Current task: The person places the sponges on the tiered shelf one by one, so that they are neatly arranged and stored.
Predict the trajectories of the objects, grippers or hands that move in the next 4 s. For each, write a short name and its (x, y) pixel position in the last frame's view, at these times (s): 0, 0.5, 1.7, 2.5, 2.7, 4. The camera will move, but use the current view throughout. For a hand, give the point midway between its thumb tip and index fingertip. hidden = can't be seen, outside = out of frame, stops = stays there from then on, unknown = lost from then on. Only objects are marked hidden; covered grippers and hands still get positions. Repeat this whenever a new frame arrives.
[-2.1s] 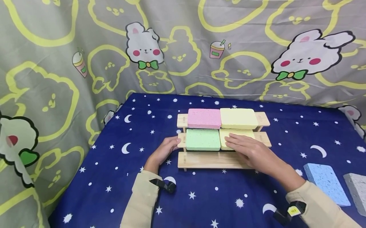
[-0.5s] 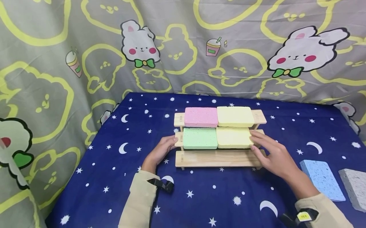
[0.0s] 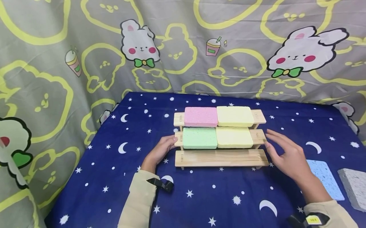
grey sponge: (356, 188) (356, 188) hidden hidden (348, 173) (269, 168)
right hand: (268, 140) (304, 141) unknown

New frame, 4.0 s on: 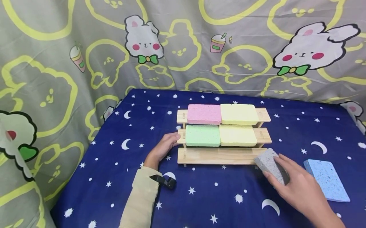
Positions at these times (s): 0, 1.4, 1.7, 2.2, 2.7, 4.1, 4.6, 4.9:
grey sponge: (273, 168) (218, 162) (212, 161) (206, 158) (203, 156) stops
right hand: (272, 166) (215, 166) (208, 166) (200, 164) (196, 162) (224, 164) (244, 165) (255, 168)

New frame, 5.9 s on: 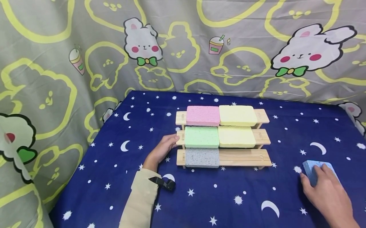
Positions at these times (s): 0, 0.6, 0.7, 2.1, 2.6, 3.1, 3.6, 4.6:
blue sponge: (324, 178) (324, 177) (324, 177) (271, 168) (243, 163) (243, 160) (242, 159) (237, 158)
right hand: (314, 173) (321, 177) (321, 177) (271, 168) (241, 164) (237, 164) (236, 164) (232, 164)

